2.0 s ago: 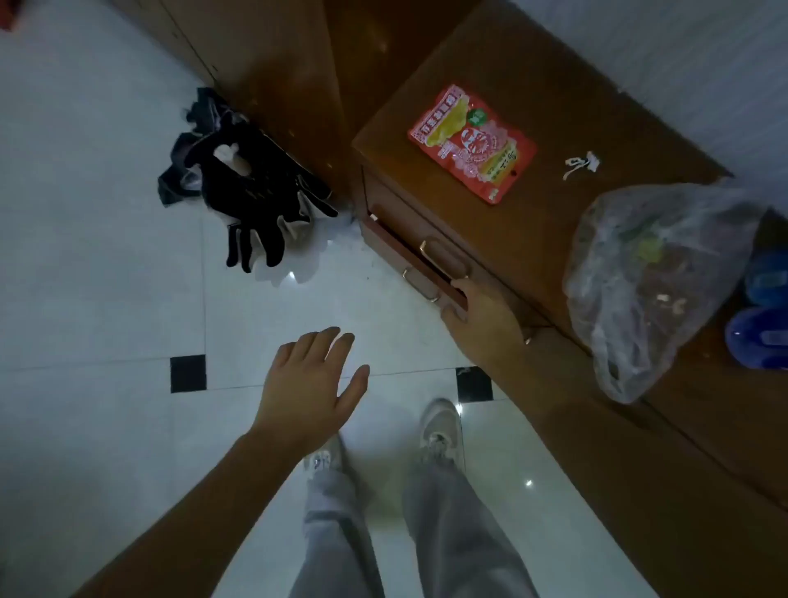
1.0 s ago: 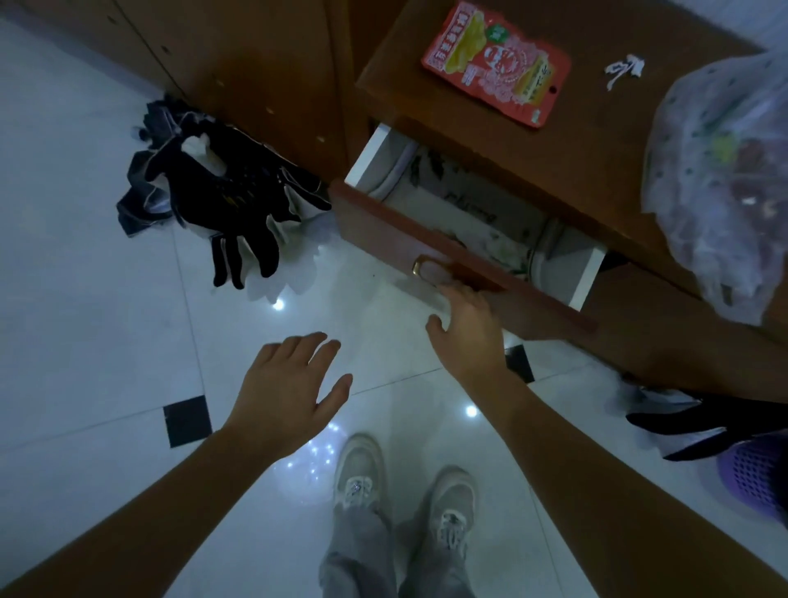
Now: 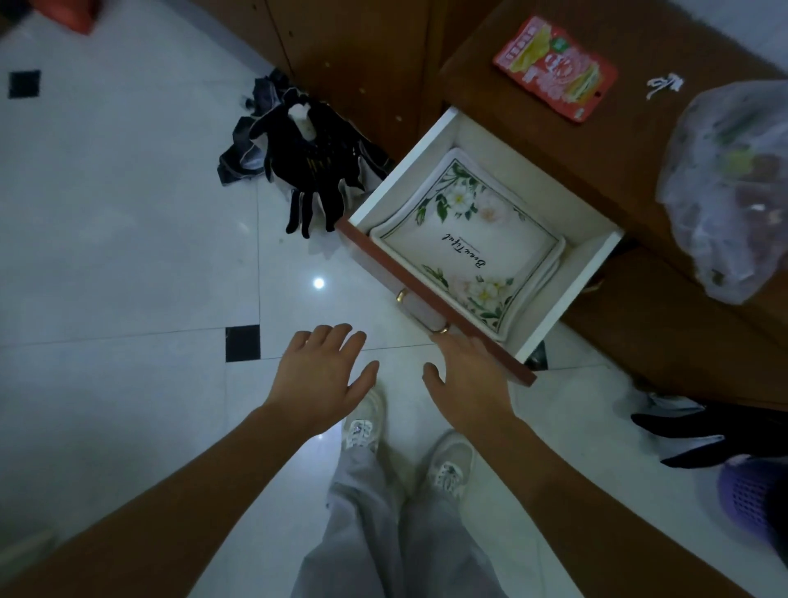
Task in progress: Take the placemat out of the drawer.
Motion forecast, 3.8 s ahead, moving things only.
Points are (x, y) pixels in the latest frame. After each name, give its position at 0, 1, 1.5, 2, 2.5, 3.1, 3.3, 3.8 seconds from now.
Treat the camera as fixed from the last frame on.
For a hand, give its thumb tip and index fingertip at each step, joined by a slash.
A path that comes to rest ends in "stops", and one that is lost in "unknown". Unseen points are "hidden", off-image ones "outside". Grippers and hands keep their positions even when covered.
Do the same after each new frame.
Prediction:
white floral 'Beautiful' placemat: (468, 244) (468, 244) (468, 244) (475, 251) (478, 250) (484, 235) (458, 228) outside
left hand: (370, 364)/(353, 348) (356, 262)/(335, 260) (374, 261)/(353, 267) (411, 283)/(390, 285) (431, 288)/(407, 284) (422, 233)/(396, 229) (435, 189)/(392, 186) unknown
right hand: (428, 361)/(435, 332) (412, 225)/(406, 205) (388, 239)/(367, 230) (397, 253)/(369, 240) (407, 234)/(387, 229) (428, 194)/(426, 189) (427, 131)/(424, 128) unknown

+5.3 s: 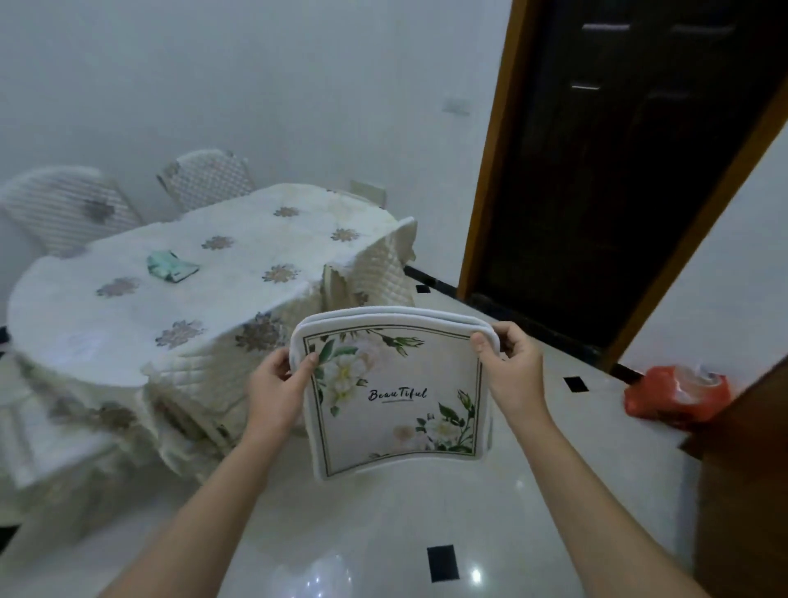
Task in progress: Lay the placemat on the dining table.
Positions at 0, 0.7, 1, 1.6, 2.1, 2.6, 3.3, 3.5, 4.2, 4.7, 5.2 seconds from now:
white floral 'Beautiful' placemat: (396, 395) (34, 491) outside (89, 354) (99, 287) (118, 304) (132, 325) (132, 324) (204, 264) (245, 229) (227, 275)
left hand: (315, 357)/(313, 360) outside outside outside outside (63, 310)/(65, 317) (78, 347)/(69, 345) (83, 348)/(71, 342) (158, 289)/(141, 279) (200, 254)/(188, 241) (189, 299)/(177, 293)
right hand: (475, 333)/(474, 333) (159, 366)/(156, 355) (107, 394)/(109, 379) (178, 301)/(173, 300) (151, 241)/(149, 244) (167, 274)/(174, 281) (190, 313)/(195, 303) (188, 312)/(194, 301) (252, 259)/(250, 247) (288, 230)/(287, 218) (267, 268)/(265, 259)

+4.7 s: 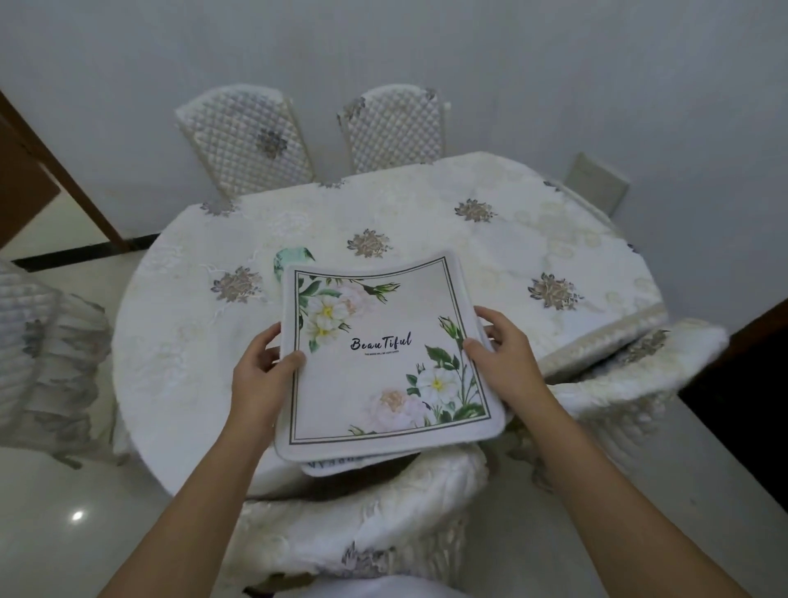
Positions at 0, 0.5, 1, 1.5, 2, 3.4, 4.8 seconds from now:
white floral 'Beautiful' placemat: (383, 351) (346, 365) (347, 369) (348, 369) (347, 370) outside (634, 291)
left hand: (299, 353)/(288, 323) (282, 373)/(274, 354) (281, 388)/(272, 374) (282, 394)/(273, 373) (282, 387)/(272, 367) outside (588, 305)/(579, 289)
right hand: (465, 339)/(471, 308) (407, 350)/(412, 326) (412, 366)/(413, 353) (411, 368)/(413, 352) (419, 373)/(413, 353) outside (682, 272)/(671, 256)

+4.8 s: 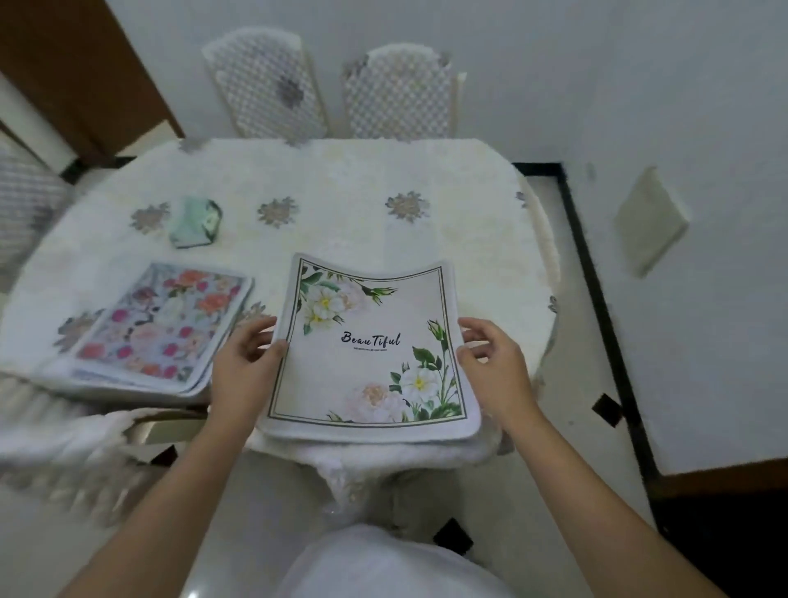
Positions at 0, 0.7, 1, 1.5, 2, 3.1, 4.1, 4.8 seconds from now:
white floral 'Beautiful' placemat: (371, 346) (373, 290) (382, 305) (387, 316) stops
left hand: (283, 340)/(278, 319) (311, 280)/(309, 267) (322, 310)/(318, 291) (322, 329)/(320, 310) (322, 328)/(320, 313) (376, 275)/(375, 271) (355, 278)/(353, 272) (350, 274)/(347, 268)
right hand: (464, 349)/(459, 324) (443, 294)/(441, 277) (444, 326)/(447, 308) (454, 329)/(456, 308) (455, 334)/(456, 312) (396, 281)/(394, 266) (429, 281)/(432, 267) (437, 283)/(440, 263)

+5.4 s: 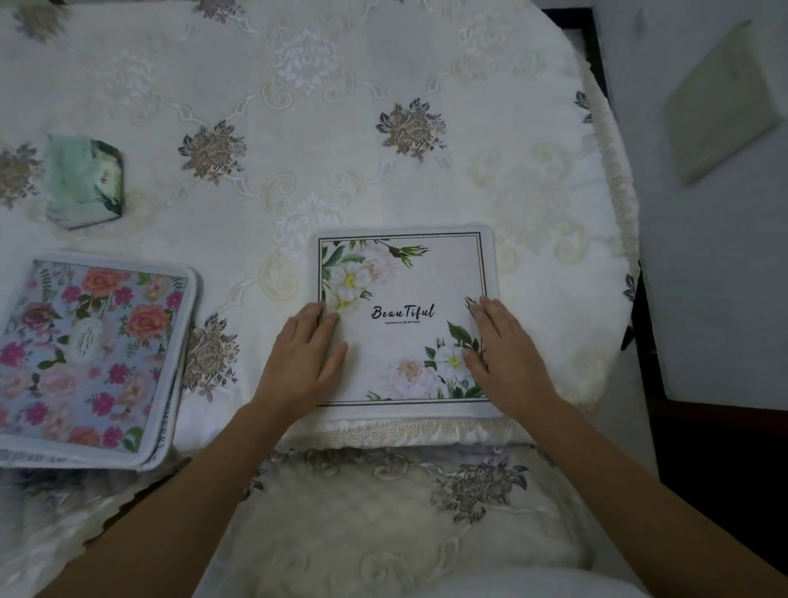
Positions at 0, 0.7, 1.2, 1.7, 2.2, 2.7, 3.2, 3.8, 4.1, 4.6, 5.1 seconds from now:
left hand: (341, 343)/(331, 317) (351, 378)/(341, 358) (377, 425)/(372, 401) (347, 442)/(350, 416) (363, 442)/(359, 427) (347, 433)/(342, 425) (334, 400)/(329, 377) (346, 285)/(338, 270) (387, 267)/(380, 250) (394, 266)/(388, 247) (337, 288)/(326, 268)
right hand: (467, 347)/(478, 306) (469, 357)/(481, 318) (441, 431)/(436, 391) (463, 448)/(451, 409) (467, 451)/(449, 413) (486, 436)/(473, 412) (493, 396)/(487, 357) (467, 273)/(471, 247) (407, 269)/(405, 242) (405, 267)/(404, 240) (474, 288)/(481, 255)

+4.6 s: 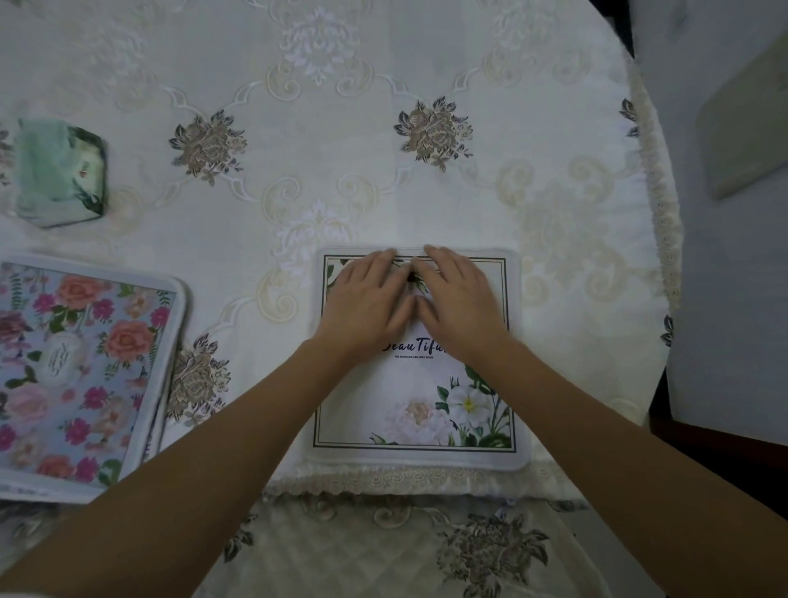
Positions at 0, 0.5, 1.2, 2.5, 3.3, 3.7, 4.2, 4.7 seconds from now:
left hand: (408, 295)/(401, 270) (343, 317)/(331, 289) (351, 463)/(346, 420) (347, 374)/(339, 337) (372, 332)/(363, 308) (392, 462)/(366, 424) outside outside
right hand: (420, 295)/(420, 263) (496, 323)/(505, 284) (490, 463)/(488, 417) (496, 383)/(500, 339) (451, 330)/(454, 292) (492, 450)/(487, 408) outside outside

